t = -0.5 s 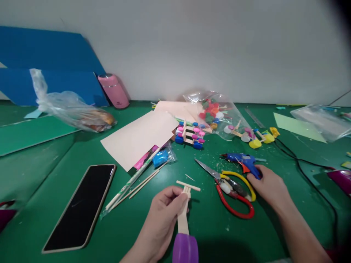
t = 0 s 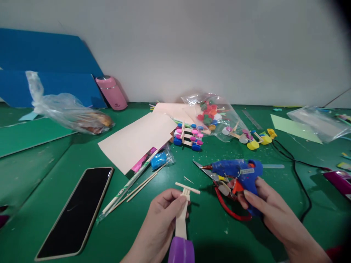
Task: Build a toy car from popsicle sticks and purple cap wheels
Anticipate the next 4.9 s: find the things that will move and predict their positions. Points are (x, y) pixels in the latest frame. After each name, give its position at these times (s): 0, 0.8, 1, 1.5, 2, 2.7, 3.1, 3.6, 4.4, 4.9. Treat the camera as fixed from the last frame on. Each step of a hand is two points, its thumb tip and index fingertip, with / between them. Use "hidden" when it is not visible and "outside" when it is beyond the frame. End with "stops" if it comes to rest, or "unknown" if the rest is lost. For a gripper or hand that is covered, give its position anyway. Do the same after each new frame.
popsicle-stick toy car with purple cap wheels: (181, 223) (178, 229) (178, 229) (176, 228) (176, 229) (176, 228) (177, 229) (174, 225) (171, 227) (181, 238)
blue hot glue gun: (241, 178) (239, 202) (238, 202) (241, 203) (241, 201) (241, 203) (238, 201) (241, 202) (246, 168) (249, 171)
left hand: (187, 195)/(186, 203) (183, 195)/(181, 201) (182, 196)/(181, 203) (181, 196)/(180, 203) (182, 197)/(180, 204) (181, 196)/(180, 203) (183, 197)/(181, 204) (180, 196)/(178, 203) (185, 196)/(181, 205) (189, 202)/(187, 209)
right hand: (244, 190)/(240, 190) (237, 220)/(228, 202) (237, 222)/(227, 203) (241, 221)/(232, 200) (238, 220)/(231, 203) (240, 220)/(234, 207) (237, 217)/(230, 204) (240, 223)/(234, 208) (252, 177)/(258, 168) (189, 201)/(189, 207)

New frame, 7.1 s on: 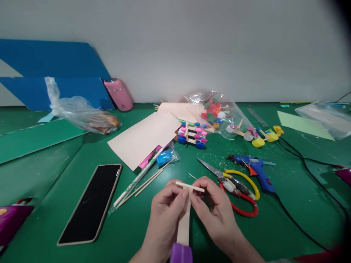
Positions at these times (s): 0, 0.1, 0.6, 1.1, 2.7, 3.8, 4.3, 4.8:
popsicle-stick toy car with purple cap wheels: (184, 225) (185, 224) (186, 219) (179, 202) (184, 197) (186, 203) stops
left hand: (190, 190)/(190, 201) (190, 190)/(190, 200) (187, 189)/(188, 193) (176, 182)/(178, 180) (177, 179)/(179, 179) (182, 180)/(182, 182) (182, 180)/(183, 181) (182, 180)/(183, 179)
right hand: (192, 196)/(191, 197) (192, 193)/(192, 196) (199, 184)/(192, 178) (222, 175)/(219, 192) unknown

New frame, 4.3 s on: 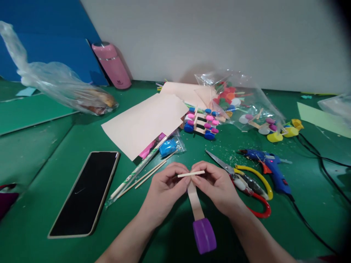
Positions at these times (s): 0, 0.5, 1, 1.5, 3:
popsicle-stick toy car with purple cap wheels: (196, 206) (198, 205) (198, 206) (208, 204) (195, 192)
left hand: (192, 178)/(193, 179) (192, 177)/(193, 176) (191, 177)/(193, 177) (191, 177)/(198, 173) (191, 198)/(190, 177)
right hand: (193, 178)/(193, 176) (193, 174)/(193, 173) (194, 175)/(192, 174) (205, 171)/(204, 168) (239, 177)/(235, 160)

